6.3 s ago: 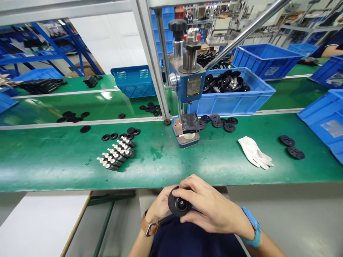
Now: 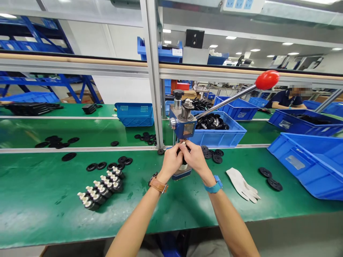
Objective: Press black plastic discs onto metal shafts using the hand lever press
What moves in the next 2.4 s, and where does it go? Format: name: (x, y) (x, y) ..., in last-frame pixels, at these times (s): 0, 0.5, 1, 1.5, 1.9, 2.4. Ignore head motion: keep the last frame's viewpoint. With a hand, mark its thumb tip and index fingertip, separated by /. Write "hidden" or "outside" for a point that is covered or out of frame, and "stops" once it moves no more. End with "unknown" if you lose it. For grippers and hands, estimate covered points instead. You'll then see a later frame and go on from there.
press lever with red knob: (236, 97) (236, 97) (236, 119) (225, 143) (224, 142) (240, 123)
right hand: (180, 145)/(178, 146) (211, 120)/(209, 113) (279, 99)/(265, 114) (267, 148)/(255, 161) (265, 152)/(254, 164) (279, 140)/(264, 125)

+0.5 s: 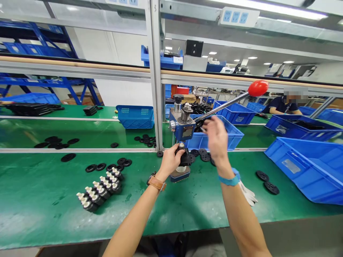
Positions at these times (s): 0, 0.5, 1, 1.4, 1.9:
press lever with red knob: (230, 103) (233, 122) (223, 144) (223, 143) (237, 126)
right hand: (210, 122)/(207, 116) (271, 104)/(258, 117) (261, 149)/(251, 162) (259, 153)/(250, 165) (271, 141)/(257, 128)

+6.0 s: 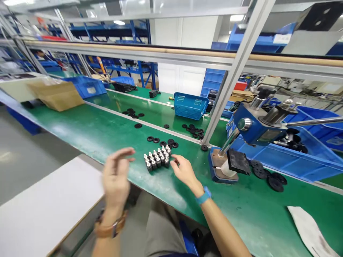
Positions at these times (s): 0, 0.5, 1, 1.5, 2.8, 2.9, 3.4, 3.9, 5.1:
metal shaft with white tip: (167, 163) (169, 164) (206, 195) (228, 216) (237, 230) (240, 231) (226, 220) (219, 214) (222, 219)
flat black plastic disc: (260, 173) (260, 173) (260, 173) (260, 173) (260, 173) (260, 173) (260, 173) (260, 173) (238, 215)
right hand: (172, 163)/(169, 159) (173, 162)/(171, 164) (217, 191)/(214, 193) (233, 221)/(228, 209) (240, 236)/(234, 224) (240, 236)/(235, 225) (230, 226)/(226, 214) (230, 209)/(227, 201) (250, 220)/(235, 206)

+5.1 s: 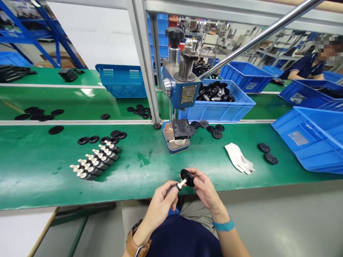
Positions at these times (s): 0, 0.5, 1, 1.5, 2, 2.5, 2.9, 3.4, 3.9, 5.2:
metal shaft with white tip: (174, 189) (172, 193) (170, 199) (169, 202) (172, 202) (170, 199) (174, 205) (174, 203) (131, 184) (164, 182)
flat black plastic disc: (188, 178) (187, 184) (186, 189) (186, 192) (182, 199) (183, 199) (182, 207) (181, 203) (131, 178) (165, 178)
black plastic disc with raised hub: hidden hidden hidden hidden (114, 141) (114, 141) (114, 141) (114, 141) (114, 141) (177, 176)
left hand: (178, 185)/(182, 187) (177, 190)/(181, 193) (176, 196)/(181, 198) (176, 199)/(180, 201) (176, 206)/(179, 199) (172, 203)/(173, 199) (173, 209)/(172, 210) (172, 207)/(172, 210) (131, 181)/(135, 174) (167, 181)/(170, 172)
right hand: (193, 179)/(185, 171) (193, 193)/(184, 177) (193, 201)/(184, 179) (192, 206)/(182, 181) (186, 216)/(178, 186) (183, 224)/(179, 182) (183, 226)/(179, 189) (182, 215)/(174, 188) (137, 155)/(135, 149) (180, 185)/(176, 164)

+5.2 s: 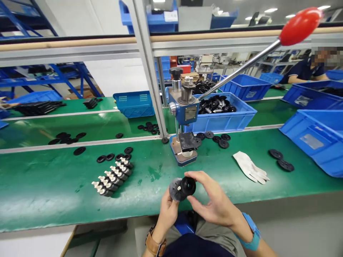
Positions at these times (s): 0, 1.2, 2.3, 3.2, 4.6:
metal shaft with white tip: (176, 194) (184, 221) (185, 222) (190, 219) (187, 218)
flat black plastic disc: (177, 190) (186, 218) (186, 219) (199, 213) (186, 214)
black plastic disc with raised hub: (188, 186) (191, 217) (190, 218) (202, 211) (189, 215)
left hand: (180, 193)/(181, 184) (190, 216)/(193, 214) (190, 217)/(194, 215) (194, 220)/(192, 224) (191, 212)/(190, 213)
right hand: (192, 195)/(186, 174) (197, 225)/(183, 202) (197, 230)/(185, 205) (208, 202)/(182, 193) (178, 247)/(176, 194)

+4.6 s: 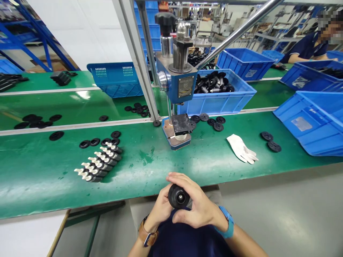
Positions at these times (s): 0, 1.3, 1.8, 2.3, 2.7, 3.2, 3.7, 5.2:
press lever with red knob: (238, 31) (238, 31) (238, 31) (238, 31) (238, 31) (238, 31) (244, 35) (228, 112)
metal shaft with white tip: (179, 200) (181, 206) (181, 206) (183, 201) (163, 161) (179, 118) stops
flat black plastic disc: (178, 197) (180, 203) (180, 204) (183, 198) (174, 162) (182, 127) (182, 126) (181, 123)
black plastic disc with raised hub: (181, 197) (183, 203) (183, 204) (185, 198) (179, 161) (183, 130) (183, 129) (182, 127)
right hand: (169, 229)/(167, 179) (171, 210)/(172, 200) (170, 209)/(173, 202) (175, 204)/(175, 196) (197, 170)/(192, 160) (236, 128)/(235, 112) unknown

